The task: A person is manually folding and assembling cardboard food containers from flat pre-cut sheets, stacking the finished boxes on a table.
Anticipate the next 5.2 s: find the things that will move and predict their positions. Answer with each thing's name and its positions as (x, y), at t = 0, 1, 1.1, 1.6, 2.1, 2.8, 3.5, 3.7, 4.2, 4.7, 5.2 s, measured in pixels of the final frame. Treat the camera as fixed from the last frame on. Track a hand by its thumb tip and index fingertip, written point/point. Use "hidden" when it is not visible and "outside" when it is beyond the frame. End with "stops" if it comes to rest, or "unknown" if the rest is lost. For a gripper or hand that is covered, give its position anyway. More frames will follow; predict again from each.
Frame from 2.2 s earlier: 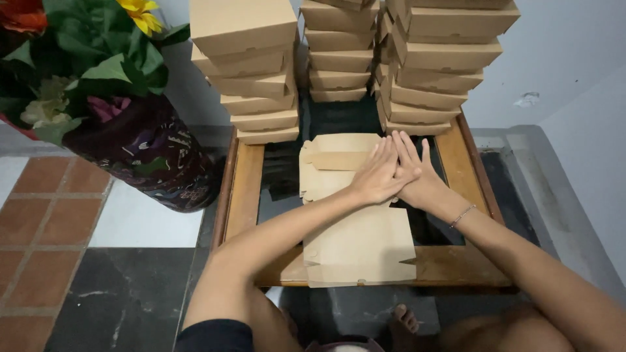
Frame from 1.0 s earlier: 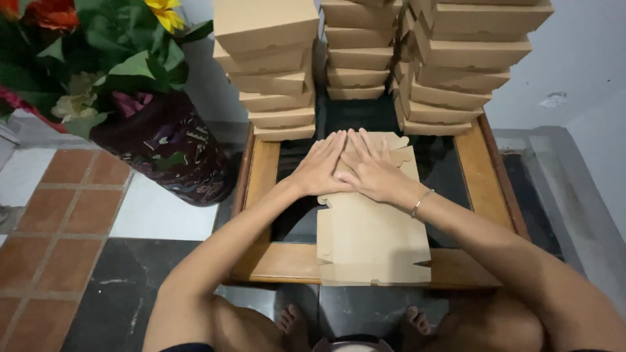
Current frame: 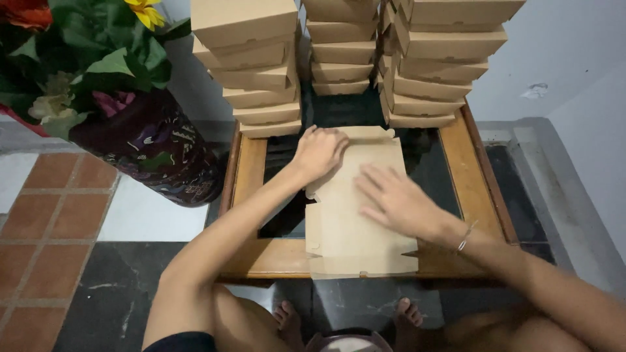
flat pre-cut cardboard box sheet: (358, 200) (353, 186) (355, 177) (355, 173) (356, 178) (355, 191) (355, 189) (355, 189) (357, 192) (358, 193) (356, 198)
left hand: (349, 142)/(348, 142) (346, 119)/(341, 113) (349, 119)/(345, 119) (343, 119)/(342, 114) (350, 132)/(353, 133) (368, 157)/(383, 157) (365, 138)/(375, 150) (366, 145)/(376, 152) (361, 185)/(374, 161) (362, 198)/(379, 167) (388, 195)/(385, 158)
right hand: (359, 214)/(352, 181) (351, 207)/(344, 188) (350, 205)/(342, 182) (353, 200)/(347, 170) (351, 204)/(346, 173) (343, 202)/(343, 177) (347, 202)/(353, 180) (349, 203)/(361, 185) (354, 212)/(361, 199) (355, 267)/(341, 246) (386, 192)/(390, 161)

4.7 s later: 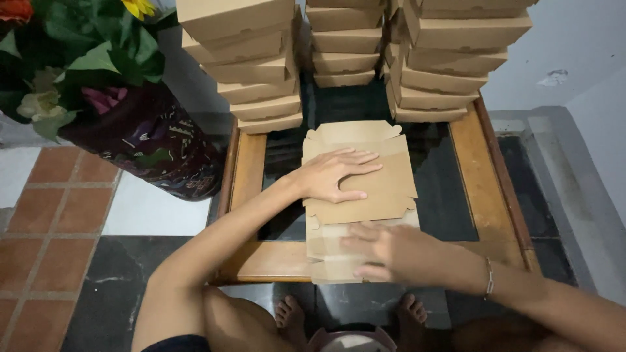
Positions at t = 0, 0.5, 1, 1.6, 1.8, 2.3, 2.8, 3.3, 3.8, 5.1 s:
left hand: (365, 199)/(384, 165) (394, 195)/(391, 155) (413, 162)/(411, 132) (336, 159)/(337, 132) (332, 156)/(335, 131) (325, 147)/(324, 122) (339, 159)/(334, 133) (411, 162)/(393, 130) (405, 163)/(403, 126) (344, 156)/(336, 129)
right hand: (358, 273)/(343, 249) (391, 191)/(396, 158) (397, 189)/(402, 157) (391, 191)/(390, 160) (373, 188)/(376, 156) (299, 190)/(305, 157) (372, 180)/(372, 154) (389, 175)/(386, 147) (389, 176)/(390, 148) (381, 179)/(382, 153)

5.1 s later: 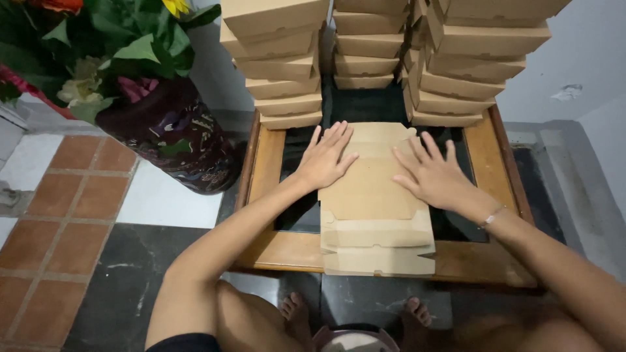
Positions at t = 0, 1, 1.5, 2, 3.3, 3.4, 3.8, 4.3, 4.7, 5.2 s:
left hand: (359, 156)/(352, 129) (416, 148)/(412, 118) (360, 137)/(359, 114) (359, 136)/(361, 113) (373, 196)/(383, 150) (374, 192)/(383, 159) (354, 158)/(357, 143) (355, 162)/(356, 144) (358, 162)/(357, 143) (360, 159)/(359, 139)
right hand: (394, 179)/(396, 154) (400, 178)/(408, 150) (376, 179)/(383, 153) (327, 190)/(337, 163) (408, 188)/(415, 189) (399, 206)/(399, 204) (396, 199)/(396, 175) (406, 167)/(411, 163) (407, 172)/(412, 160) (388, 199)/(396, 168)

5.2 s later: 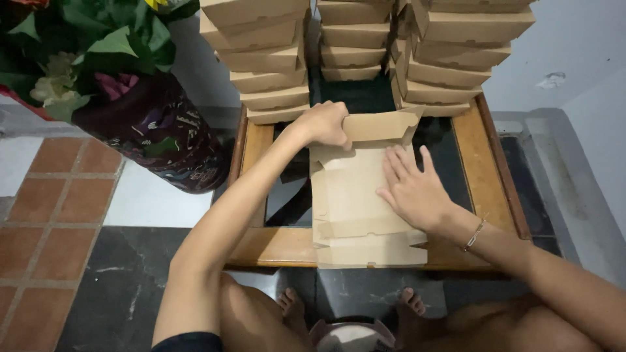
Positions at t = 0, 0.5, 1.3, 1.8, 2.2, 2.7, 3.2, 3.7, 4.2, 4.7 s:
flat pre-cut cardboard box sheet: (364, 178) (364, 175) (369, 181) (374, 191) (373, 193) (369, 197) (366, 198) stops
left hand: (348, 153)/(346, 133) (333, 132)/(337, 126) (390, 144)/(380, 151) (375, 167)/(388, 151) (372, 171)/(387, 154) (370, 184)/(386, 161) (362, 179)/(359, 151) (358, 163)/(357, 161) (384, 161)/(380, 138) (427, 142)/(416, 119)
right hand: (377, 192)/(385, 161) (363, 198)/(366, 162) (370, 196)/(368, 175) (376, 198)/(372, 167) (408, 195)/(401, 157) (426, 161)/(412, 147) (391, 187)/(386, 163) (385, 182)/(383, 155) (383, 180)/(378, 156) (390, 182)/(390, 155)

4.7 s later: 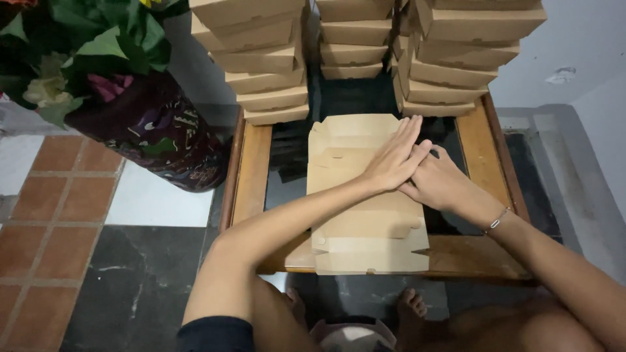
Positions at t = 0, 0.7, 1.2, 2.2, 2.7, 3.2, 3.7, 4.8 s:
left hand: (430, 144)/(419, 119) (384, 171)/(376, 133) (339, 153)/(340, 129) (350, 169)/(337, 131) (402, 168)/(389, 137) (419, 182)/(412, 137) (348, 180)/(342, 141) (344, 177)/(330, 138)
right hand: (392, 184)/(392, 156) (393, 181)/(395, 156) (371, 180)/(376, 149) (371, 184)/(375, 149) (384, 183)/(392, 146) (391, 182)/(395, 145) (384, 182)/(396, 145) (364, 186)/(372, 149)

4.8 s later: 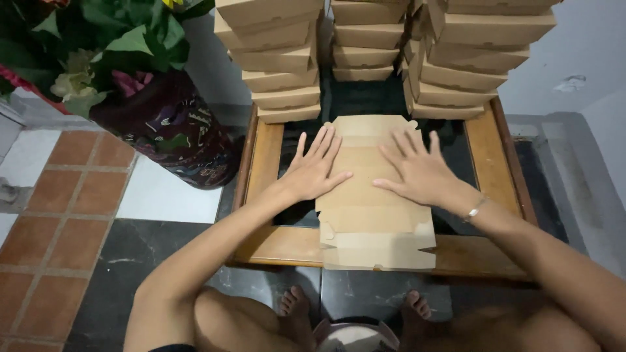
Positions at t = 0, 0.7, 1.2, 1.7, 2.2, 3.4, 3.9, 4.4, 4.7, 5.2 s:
flat pre-cut cardboard box sheet: (373, 191) (374, 192) (374, 190) (374, 190) (373, 190) (380, 176) (377, 165) (360, 142) (382, 197) (383, 191)
left hand: (354, 175)/(341, 137) (436, 178)/(429, 136) (371, 182)/(373, 145) (329, 191)/(340, 146) (321, 223)/(347, 148) (348, 157)/(358, 152) (328, 141)/(340, 139) (319, 167)/(321, 165) (412, 317)/(436, 294) (424, 255)/(419, 245)
right hand: (373, 185)/(382, 149) (400, 183)/(408, 146) (395, 185)/(412, 145) (415, 166)/(413, 147) (430, 194)/(406, 158) (430, 145)/(417, 134) (442, 182)/(452, 184) (442, 156)/(434, 145) (428, 127)/(419, 123) (359, 115)/(347, 95)

